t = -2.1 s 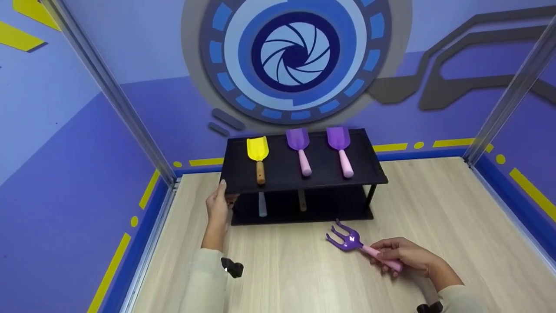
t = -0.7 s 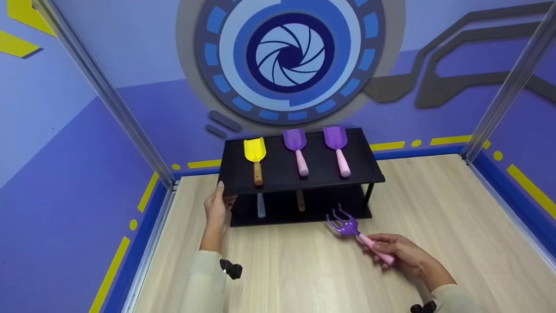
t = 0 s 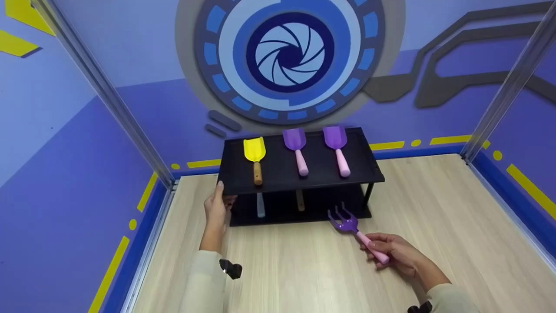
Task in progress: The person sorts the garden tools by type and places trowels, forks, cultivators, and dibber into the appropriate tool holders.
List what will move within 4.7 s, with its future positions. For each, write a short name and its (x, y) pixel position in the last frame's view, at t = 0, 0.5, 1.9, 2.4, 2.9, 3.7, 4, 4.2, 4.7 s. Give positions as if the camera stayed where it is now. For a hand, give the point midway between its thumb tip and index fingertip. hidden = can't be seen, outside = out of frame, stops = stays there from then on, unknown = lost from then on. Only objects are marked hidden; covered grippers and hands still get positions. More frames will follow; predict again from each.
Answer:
purple garden fork with pink handle: (360, 235) (357, 233) (355, 231) (355, 231) (354, 230) (350, 224) (349, 220) (349, 218) (349, 213)
right hand: (368, 243) (367, 244) (363, 241) (363, 241) (363, 240) (358, 234) (358, 231) (357, 229) (356, 224)

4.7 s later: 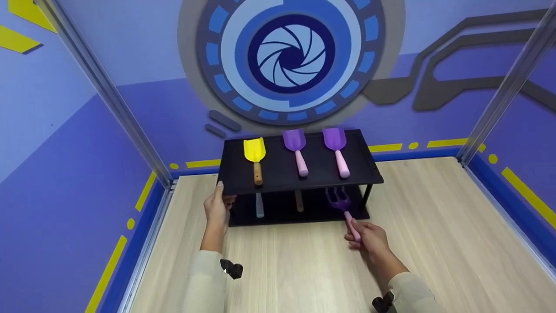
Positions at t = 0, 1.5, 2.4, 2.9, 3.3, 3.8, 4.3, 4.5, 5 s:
purple garden fork with pink handle: (347, 214) (346, 211) (346, 208) (345, 207) (345, 207) (344, 205) (344, 202) stops

